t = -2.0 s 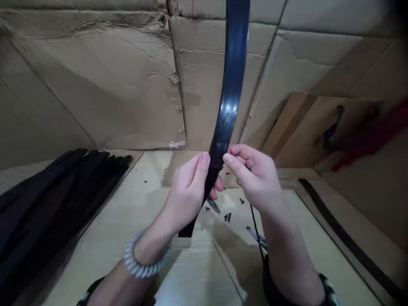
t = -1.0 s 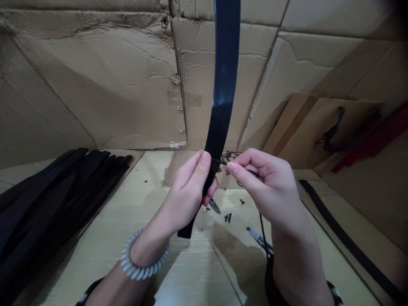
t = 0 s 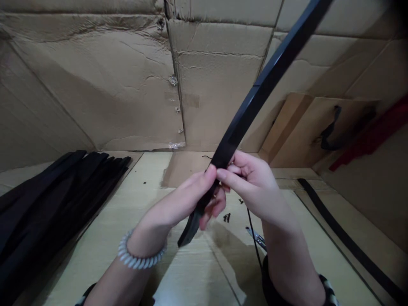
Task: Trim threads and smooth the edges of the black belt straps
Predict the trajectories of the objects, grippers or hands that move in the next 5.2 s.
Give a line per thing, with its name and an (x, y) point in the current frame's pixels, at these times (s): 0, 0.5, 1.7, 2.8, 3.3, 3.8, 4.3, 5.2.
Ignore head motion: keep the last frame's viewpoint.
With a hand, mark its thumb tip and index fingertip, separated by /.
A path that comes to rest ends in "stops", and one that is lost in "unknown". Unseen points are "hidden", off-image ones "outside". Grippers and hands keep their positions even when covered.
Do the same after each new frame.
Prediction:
curved black strap: (221, 158) (217, 151) (189, 157) (184, 150) (181, 147) (185, 147) (173, 164) (183, 210)
long black cord: (251, 223) (253, 221) (216, 251) (216, 251) (195, 221) (208, 216) (208, 227) (177, 231)
left hand: (219, 159)/(224, 203) (215, 152)/(219, 172) (174, 145)/(191, 133) (175, 141)/(189, 132) (182, 149)/(172, 142) (178, 143)/(188, 155) (187, 182)/(200, 170) (161, 183)/(162, 188)
right hand: (209, 172)/(211, 173) (215, 159)/(216, 166) (238, 197)/(229, 189) (232, 207)/(222, 190) (234, 214)/(215, 214) (233, 206)/(218, 214) (233, 222)/(218, 235) (251, 244)/(253, 267)

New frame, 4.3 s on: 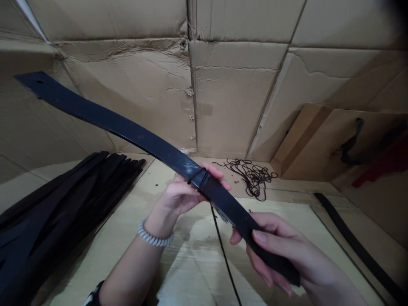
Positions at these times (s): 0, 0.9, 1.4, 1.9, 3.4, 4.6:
curved black strap: (190, 170) (195, 214) (228, 207) (253, 202) (215, 196) (213, 222)
long black cord: (219, 234) (188, 234) (148, 229) (115, 247) (236, 243) (219, 253)
left hand: (204, 187)/(216, 177) (180, 187)/(180, 191) (136, 180)/(147, 175) (110, 221)/(117, 217) (231, 218)/(239, 184) (217, 198)/(217, 201)
right hand: (247, 231)/(232, 242) (264, 256)/(266, 281) unknown

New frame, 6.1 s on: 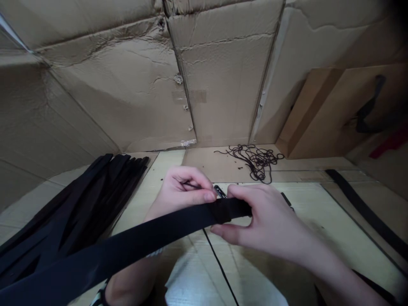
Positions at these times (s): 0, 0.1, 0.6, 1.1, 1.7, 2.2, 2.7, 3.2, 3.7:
curved black strap: (205, 215) (204, 219) (204, 212) (205, 212) (203, 203) (214, 165) (216, 182) (218, 184) (207, 168)
long black cord: (211, 247) (212, 247) (210, 243) (210, 242) (205, 237) (209, 238) (208, 238) (209, 241) (207, 230)
left hand: (221, 197)/(213, 194) (223, 198)/(216, 196) (220, 190)/(212, 190) (225, 189)/(214, 189) (222, 176)/(208, 186) (231, 191)/(203, 203) (238, 193)/(229, 180) (235, 198)/(235, 194) (225, 177)/(223, 169)
right hand: (204, 231)/(238, 219) (206, 232)/(235, 220) (206, 229)/(238, 218) (204, 228)/(234, 217) (213, 208)/(242, 211) (230, 177)/(245, 187) (233, 190)/(224, 169) (239, 191)/(228, 193) (232, 195)/(236, 190)

